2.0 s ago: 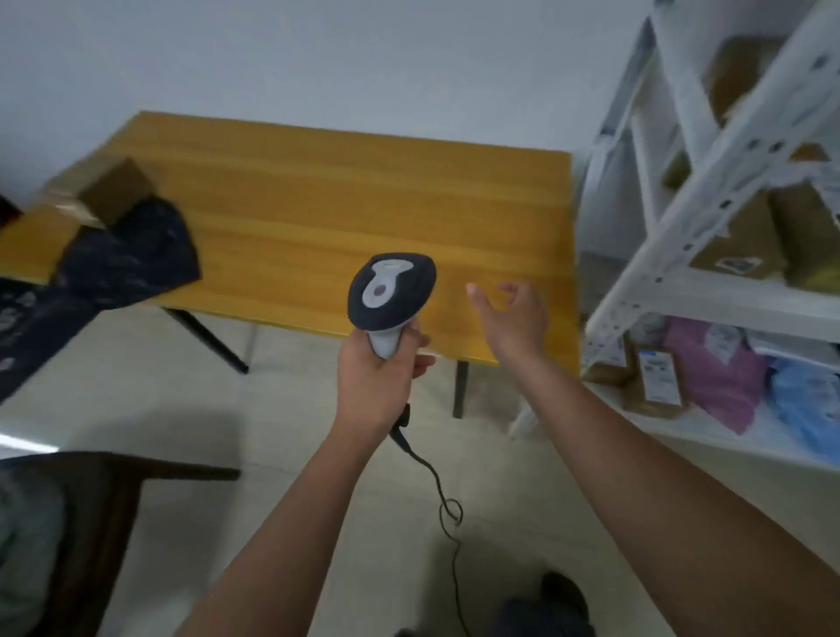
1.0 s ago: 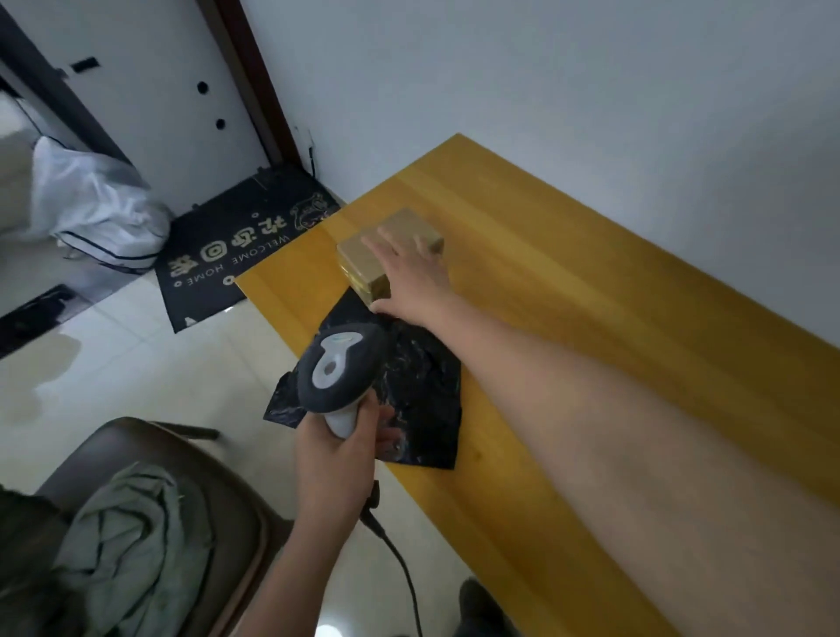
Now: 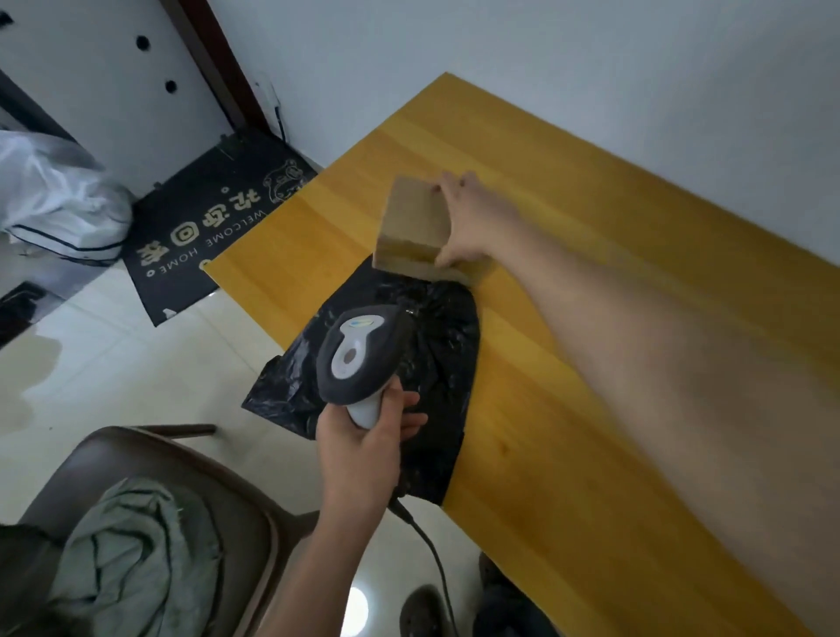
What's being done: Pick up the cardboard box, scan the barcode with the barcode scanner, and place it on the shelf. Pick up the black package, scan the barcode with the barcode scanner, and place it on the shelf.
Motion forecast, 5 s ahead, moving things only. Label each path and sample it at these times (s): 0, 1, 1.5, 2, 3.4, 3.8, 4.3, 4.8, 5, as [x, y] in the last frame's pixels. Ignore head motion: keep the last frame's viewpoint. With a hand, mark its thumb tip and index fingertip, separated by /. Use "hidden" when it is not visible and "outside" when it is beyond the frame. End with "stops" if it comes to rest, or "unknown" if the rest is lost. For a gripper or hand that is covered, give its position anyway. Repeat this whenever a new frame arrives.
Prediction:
gray and black barcode scanner: [364, 363] [635, 358] [668, 361] [752, 469] outside outside outside hidden hidden
small cardboard box with label: [430, 231] [618, 342] [625, 345] [657, 382] outside outside outside outside outside
left hand: [391, 377]/[402, 389] [667, 390]/[654, 422] [701, 398]/[715, 439] [784, 515]/[830, 582] outside outside outside unknown
right hand: [433, 267]/[439, 187] [638, 386]/[645, 383] [654, 387]/[627, 372] [665, 446]/[659, 412] outside outside outside outside outside

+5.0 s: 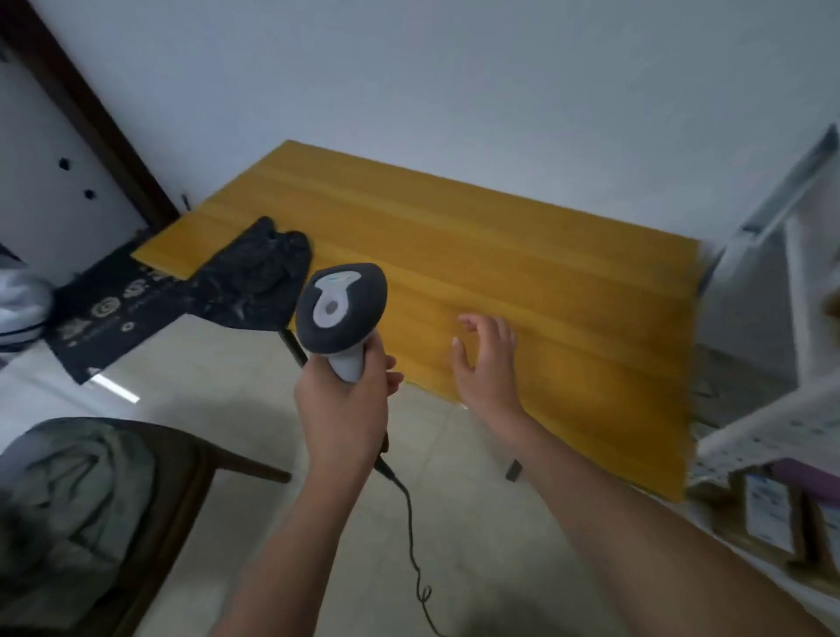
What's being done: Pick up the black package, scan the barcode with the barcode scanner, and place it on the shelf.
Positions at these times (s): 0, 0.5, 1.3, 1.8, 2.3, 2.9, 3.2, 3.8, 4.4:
gray and black barcode scanner: [341, 315] [213, 223] [238, 209] [327, 227] [365, 236] [373, 245] [377, 241] [542, 412] outside
black plastic package: [249, 278] [249, 278] [335, 243] [380, 259] [409, 288] [406, 282] [410, 287] [575, 517] outside
left hand: [368, 331]/[378, 352] [235, 228]/[252, 242] [257, 213]/[267, 222] [339, 231]/[343, 244] [375, 243]/[374, 256] [381, 254]/[375, 273] [387, 252]/[385, 268] [558, 445]/[556, 486] outside
right hand: [458, 341]/[459, 324] [288, 292]/[285, 256] [370, 235]/[373, 238] [417, 255]/[423, 254] [407, 262]/[423, 241] [412, 261]/[425, 254] [422, 257]/[426, 260] [615, 492]/[616, 466] outside

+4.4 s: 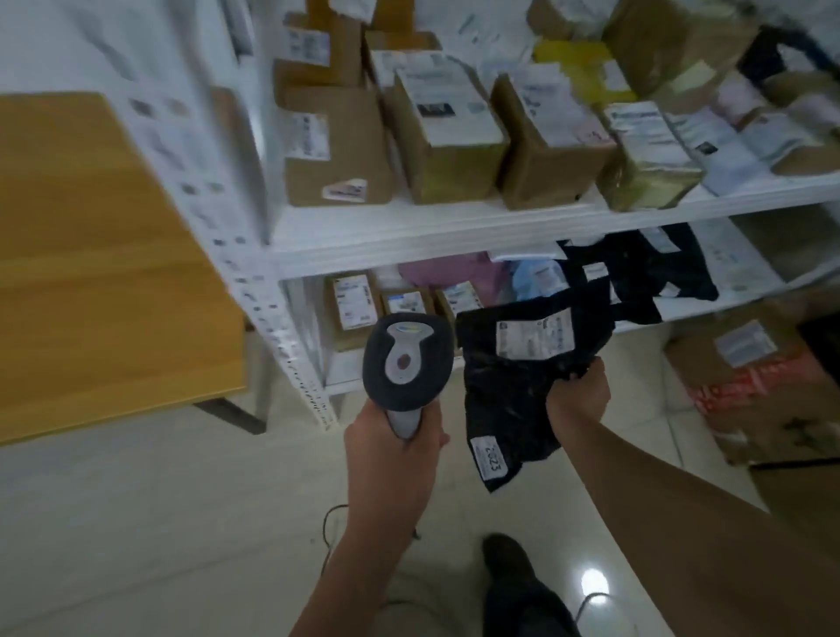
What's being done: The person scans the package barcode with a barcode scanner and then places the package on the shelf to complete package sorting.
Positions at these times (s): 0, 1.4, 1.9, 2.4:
gray and black barcode scanner: [407, 368] [363, 312] hidden outside
black plastic package: [528, 374] [510, 300] stops
left hand: [426, 395]/[427, 422] [391, 332]/[402, 357] unknown
right hand: [574, 384]/[570, 370] [469, 298]/[479, 291] unknown

